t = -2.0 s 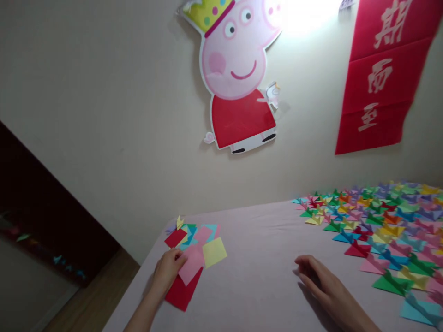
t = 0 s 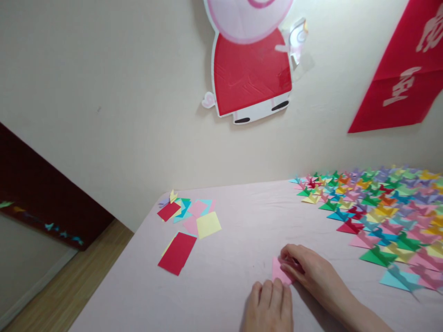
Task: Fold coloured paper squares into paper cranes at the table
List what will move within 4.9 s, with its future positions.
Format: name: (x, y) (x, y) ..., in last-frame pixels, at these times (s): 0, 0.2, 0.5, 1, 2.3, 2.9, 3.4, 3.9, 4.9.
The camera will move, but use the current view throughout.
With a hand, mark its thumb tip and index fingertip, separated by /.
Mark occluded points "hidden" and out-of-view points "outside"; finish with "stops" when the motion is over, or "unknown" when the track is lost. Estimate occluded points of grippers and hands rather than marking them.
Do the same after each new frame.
pink paper square: (280, 273) (280, 273) (282, 271) (284, 273) (284, 284) (290, 281) (292, 280) (291, 273) (288, 265)
left hand: (288, 305)/(286, 285) (292, 304)/(287, 283) (292, 300)/(290, 285) (296, 296)/(291, 286) (270, 317)/(266, 257) (284, 314)/(278, 266) (299, 319)/(283, 272) (292, 304)/(283, 275) (285, 292)/(285, 270)
right hand: (286, 263)/(284, 265) (286, 261)/(284, 266) (288, 273)/(285, 274) (298, 273)/(288, 266) (301, 282)/(286, 270) (296, 261)/(291, 272) (307, 283)/(299, 289) unknown

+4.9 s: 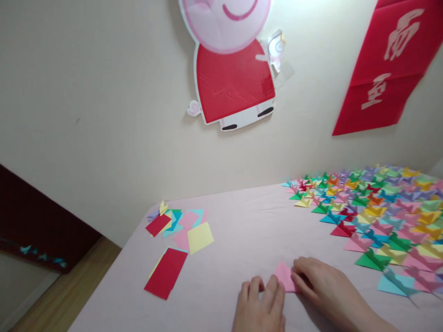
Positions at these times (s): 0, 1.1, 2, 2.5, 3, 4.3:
pink paper square: (284, 279) (285, 279) (285, 278) (280, 290) (287, 289) (274, 277)
left hand: (283, 308)/(281, 284) (289, 310)/(283, 292) (273, 316)/(265, 290) (281, 311)/(268, 271) outside/(281, 282) (274, 310)/(279, 292)
right hand: (295, 270)/(299, 284) (294, 286)/(285, 279) (302, 286)/(287, 274) (297, 296)/(277, 277) (291, 276)/(296, 291) (280, 266)/(277, 265)

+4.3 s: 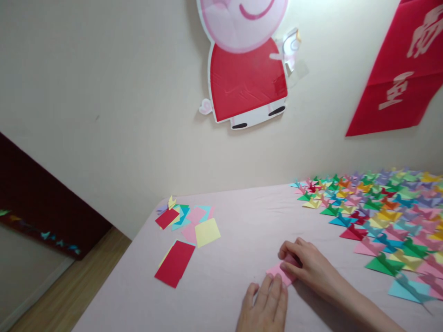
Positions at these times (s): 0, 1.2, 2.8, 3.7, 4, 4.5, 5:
pink paper square: (280, 274) (285, 272) (283, 262) (275, 262) (272, 264) stops
left hand: (280, 306)/(285, 289) (284, 303)/(283, 289) (329, 294)/(319, 262) (271, 285)/(280, 287) (262, 277)/(270, 277) (301, 320)/(276, 273) (294, 317)/(274, 270)
right hand: (287, 264)/(283, 263) (302, 279)/(280, 254) (290, 276)/(288, 282) (303, 288)/(284, 281) (281, 263)/(284, 272) (277, 255)/(274, 255) (279, 251)/(275, 256)

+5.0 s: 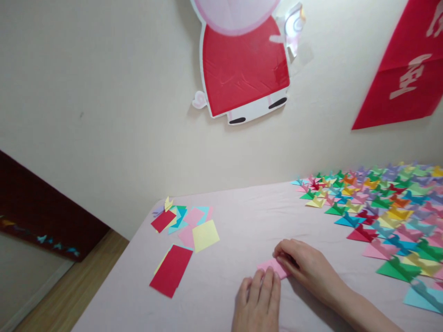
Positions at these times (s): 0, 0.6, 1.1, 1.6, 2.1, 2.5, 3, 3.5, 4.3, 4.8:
pink paper square: (273, 268) (273, 268) (277, 268) (276, 269) (274, 271) (274, 243) (263, 236) (264, 233) (263, 241) (261, 230)
left hand: (300, 328)/(276, 276) (303, 331)/(277, 276) (305, 330)/(278, 277) outside/(274, 282) (273, 319)/(260, 285) (274, 260)/(264, 251) (255, 226)/(243, 216) (268, 243)/(248, 215) (271, 247)/(257, 220) (263, 240)/(248, 223)
right hand: (282, 256)/(277, 260) (279, 255)/(278, 263) (281, 270)/(275, 264) (297, 272)/(276, 246) (293, 274)/(278, 252) (284, 239)/(285, 245) (275, 235)/(270, 229) (277, 235)/(271, 234) (277, 237)/(275, 243) (276, 240)/(274, 246)

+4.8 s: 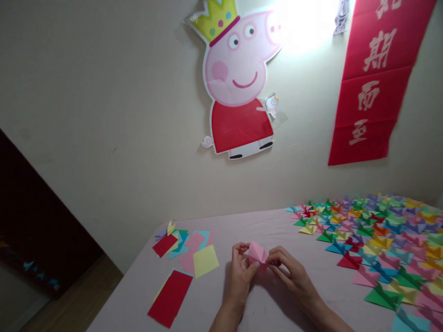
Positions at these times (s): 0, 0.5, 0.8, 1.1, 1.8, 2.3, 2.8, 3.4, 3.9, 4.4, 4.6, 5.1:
pink paper square: (258, 254) (264, 259) (265, 263) (266, 260) (265, 270) (264, 270) (264, 267) (264, 250) (268, 255) (267, 259) (267, 262) (265, 269)
left hand: (259, 263)/(247, 247) (262, 259)/(261, 256) (262, 261)/(265, 261) (261, 260)/(263, 263) (260, 260)/(261, 265) (260, 259)/(261, 266) (251, 254)/(253, 260) (260, 259)/(262, 268) (258, 263)/(264, 265) (261, 261)/(264, 267) stops
right hand: (270, 264)/(269, 269) (270, 263)/(269, 268) (268, 263)/(268, 267) (269, 262)/(269, 266) (269, 263)/(271, 268) (269, 264)/(269, 266) (273, 258)/(276, 267) (268, 266)/(267, 270) (271, 263)/(265, 258) (270, 260)/(271, 265) (270, 259)/(273, 266) (266, 265)/(268, 270)

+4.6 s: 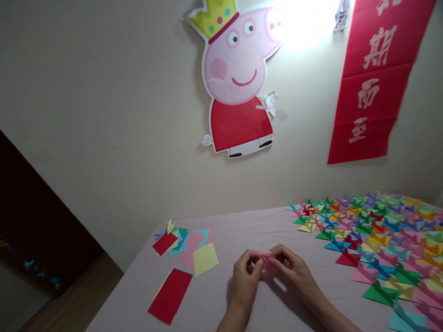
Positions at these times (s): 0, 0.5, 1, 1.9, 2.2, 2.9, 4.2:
pink paper square: (267, 259) (264, 267) (262, 259) (271, 264) (266, 279) (265, 289) (262, 286)
left hand: (261, 261)/(263, 263) (261, 259)/(262, 265) (264, 262)/(266, 265) (269, 265)/(270, 275) (260, 278)/(262, 289) (265, 313)/(270, 294) (267, 329)/(260, 297)
right hand: (269, 257)/(272, 264) (265, 262)/(267, 267) (268, 259)/(270, 265) (269, 256)/(271, 264) (264, 266)/(262, 273) (264, 273)/(261, 274) (266, 287)/(268, 297)

